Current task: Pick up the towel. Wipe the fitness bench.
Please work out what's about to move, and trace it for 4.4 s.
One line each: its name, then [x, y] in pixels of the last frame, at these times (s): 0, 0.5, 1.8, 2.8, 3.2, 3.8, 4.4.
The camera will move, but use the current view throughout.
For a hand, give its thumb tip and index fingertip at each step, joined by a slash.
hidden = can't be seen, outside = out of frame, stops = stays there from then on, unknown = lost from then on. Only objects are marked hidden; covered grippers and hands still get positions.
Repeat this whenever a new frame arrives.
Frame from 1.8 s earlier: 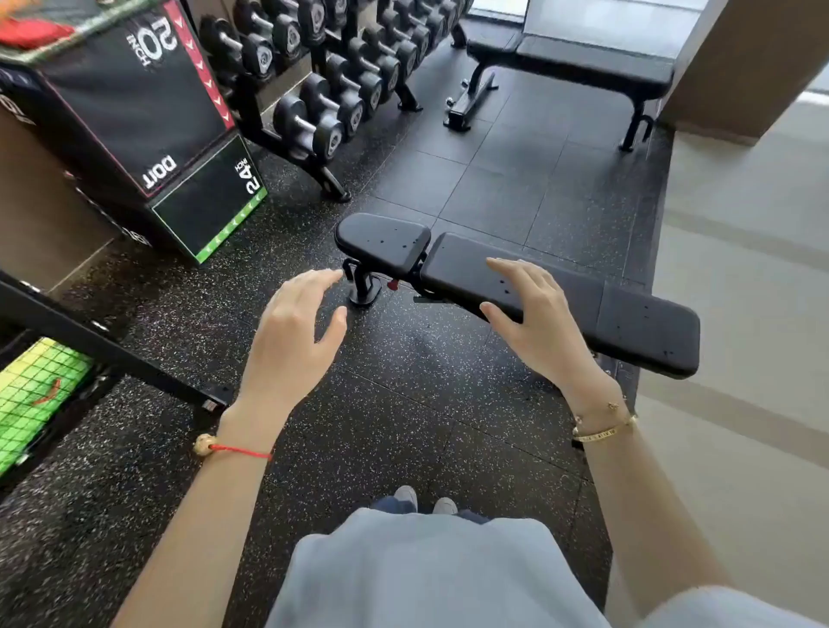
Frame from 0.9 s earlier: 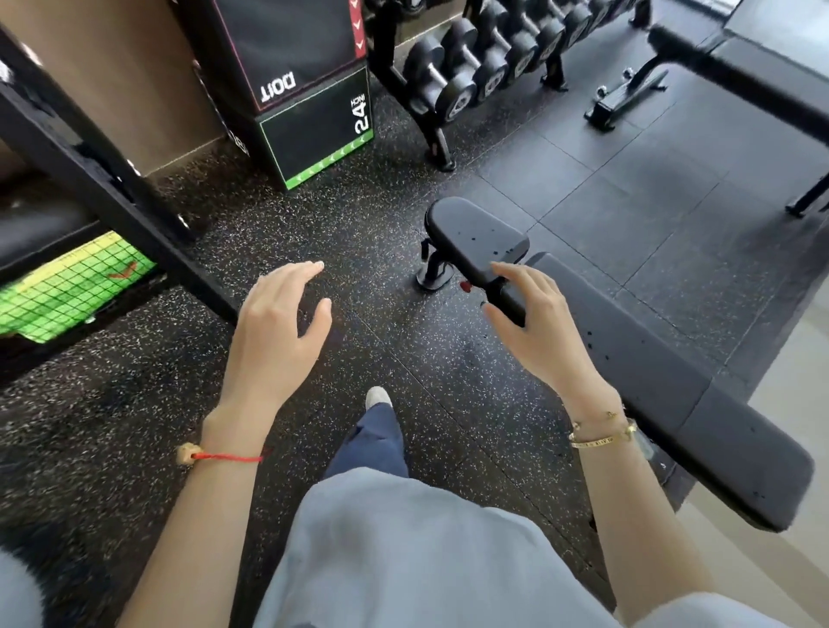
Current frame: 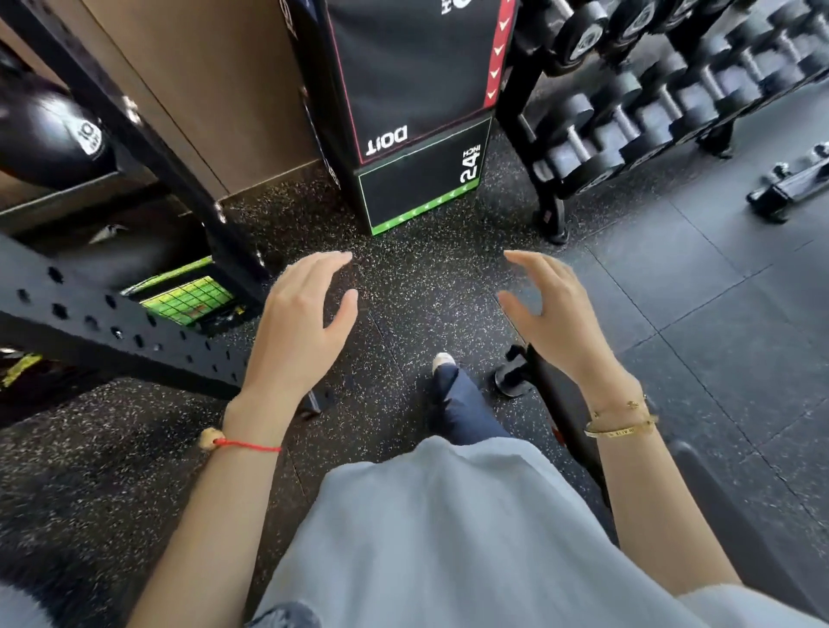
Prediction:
red towel: outside outside outside outside outside outside [427, 125]
left hand: [349, 291]/[348, 256] [338, 71]/[331, 49] outside outside outside outside [404, 58]/[416, 62]
right hand: [502, 294]/[508, 254] [453, 61]/[449, 34] outside outside outside outside [434, 118]/[448, 117]

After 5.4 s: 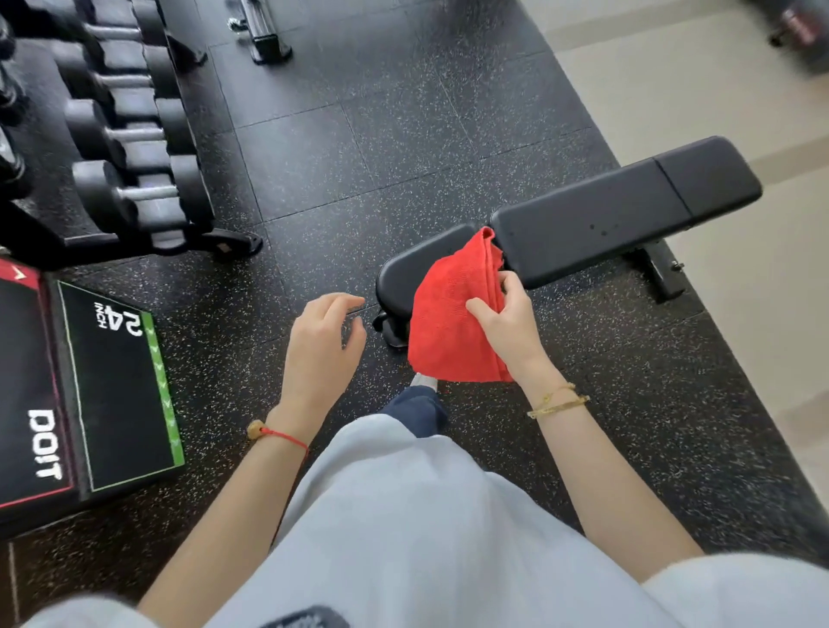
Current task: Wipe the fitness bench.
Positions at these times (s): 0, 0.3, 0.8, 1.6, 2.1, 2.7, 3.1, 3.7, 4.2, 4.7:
red towel: [460, 311] [483, 258] [500, 238] [469, 273] [472, 275] [461, 279] [457, 267] [428, 290] [438, 290] [454, 278]
left hand: [353, 322]/[358, 304] [374, 264]/[378, 250] [411, 258]/[412, 246] [412, 289]/[410, 277] [409, 286]/[405, 276] [406, 288]/[403, 276] [406, 288]/[403, 276] [383, 301]/[380, 290] [395, 294]/[392, 285] [406, 286]/[403, 276]
right hand: [471, 299]/[479, 284] [493, 246]/[499, 232] [505, 227]/[510, 214] [474, 269]/[481, 257] [450, 287]/[446, 265] [446, 287]/[435, 272] [441, 274]/[430, 258] [416, 301]/[401, 286] [426, 300]/[412, 285] [440, 285]/[427, 270]

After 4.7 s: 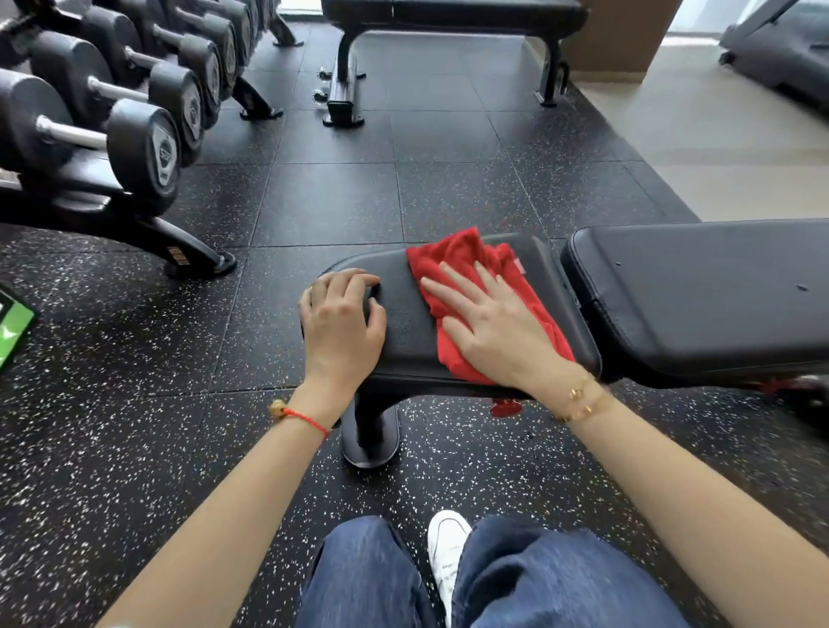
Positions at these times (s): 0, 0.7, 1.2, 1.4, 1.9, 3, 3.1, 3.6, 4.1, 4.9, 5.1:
red towel: [484, 306] [511, 322] [500, 310] [528, 306] [553, 320] [501, 325] [517, 312] [494, 318] [456, 301] [519, 319] [517, 299]
right hand: [448, 318]/[428, 280] [479, 331]/[459, 292] [465, 317]/[444, 280] [508, 304]/[492, 270] [533, 316]/[520, 279] [463, 336]/[446, 290] [489, 319]/[474, 276] [455, 333]/[440, 287] [419, 307]/[400, 269] [489, 322]/[475, 283] [482, 292]/[477, 257]

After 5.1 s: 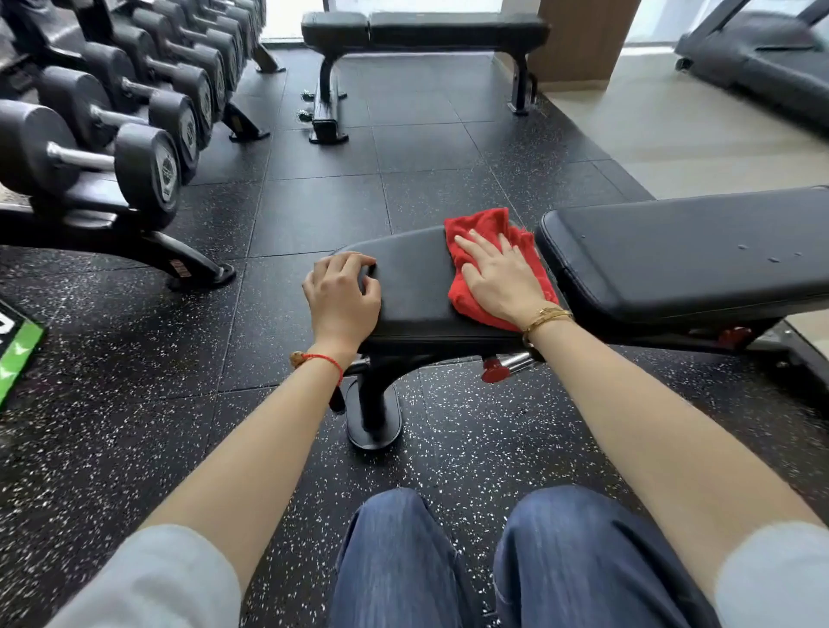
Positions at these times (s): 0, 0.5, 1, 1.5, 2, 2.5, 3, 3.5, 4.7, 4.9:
red towel: [496, 268] [498, 282] [529, 286] [572, 247] [579, 239] [614, 251] [608, 243] [629, 237] [623, 238] [632, 252]
left hand: [367, 279]/[372, 265] [391, 274]/[392, 260] [452, 272]/[447, 263] [457, 272]/[453, 262] [523, 254]/[520, 247] [557, 260]/[549, 246] [549, 262]/[545, 248] stops
right hand: [465, 263]/[459, 235] [474, 289]/[457, 260] [518, 293]/[493, 264] [573, 257]/[544, 227] [572, 244]/[551, 230] [601, 253]/[583, 229] [589, 248]/[575, 215] [606, 241]/[593, 210] [598, 245]/[582, 214] [623, 247]/[593, 229]

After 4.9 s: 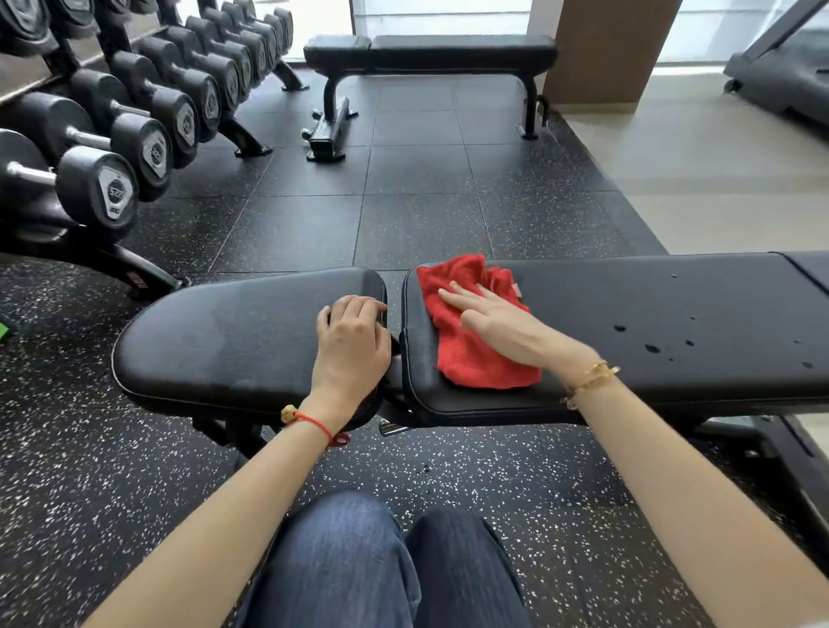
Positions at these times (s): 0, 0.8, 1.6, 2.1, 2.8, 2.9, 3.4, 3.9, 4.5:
red towel: [477, 321] [527, 309] [527, 321] [579, 312] [543, 329] [558, 341] [544, 337] [558, 312] [617, 317]
left hand: [376, 329]/[382, 312] [377, 332]/[384, 315] [430, 326]/[436, 305] [460, 331]/[463, 317] [458, 335]/[459, 314] [460, 335]/[459, 314] [459, 336]/[457, 311] [460, 335]/[462, 314] [513, 328]/[509, 307]
right hand: [460, 316]/[439, 290] [493, 310]/[496, 274] [489, 330]/[485, 290] [541, 315]/[540, 280] [515, 336]/[507, 295] [536, 349]/[525, 306] [523, 349]/[512, 306] [531, 320]/[521, 283] [594, 323]/[576, 286]

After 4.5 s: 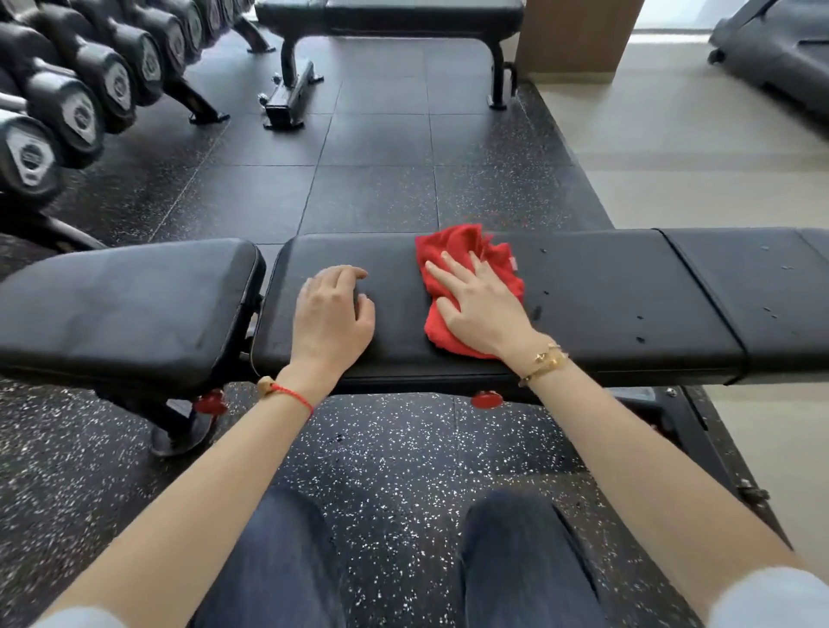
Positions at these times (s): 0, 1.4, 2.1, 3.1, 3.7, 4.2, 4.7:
red towel: [469, 289] [520, 315] [565, 296] [630, 336] [586, 311] [566, 265] [624, 254]
left hand: [358, 298]/[361, 277] [376, 305]/[378, 285] [377, 304]/[378, 284] [492, 297]/[487, 280] stops
right hand: [443, 295]/[433, 257] [501, 327]/[476, 291] [544, 300]/[525, 264] [606, 343]/[588, 301] [568, 320]/[545, 282] [542, 269]/[530, 236] [598, 252]/[589, 224]

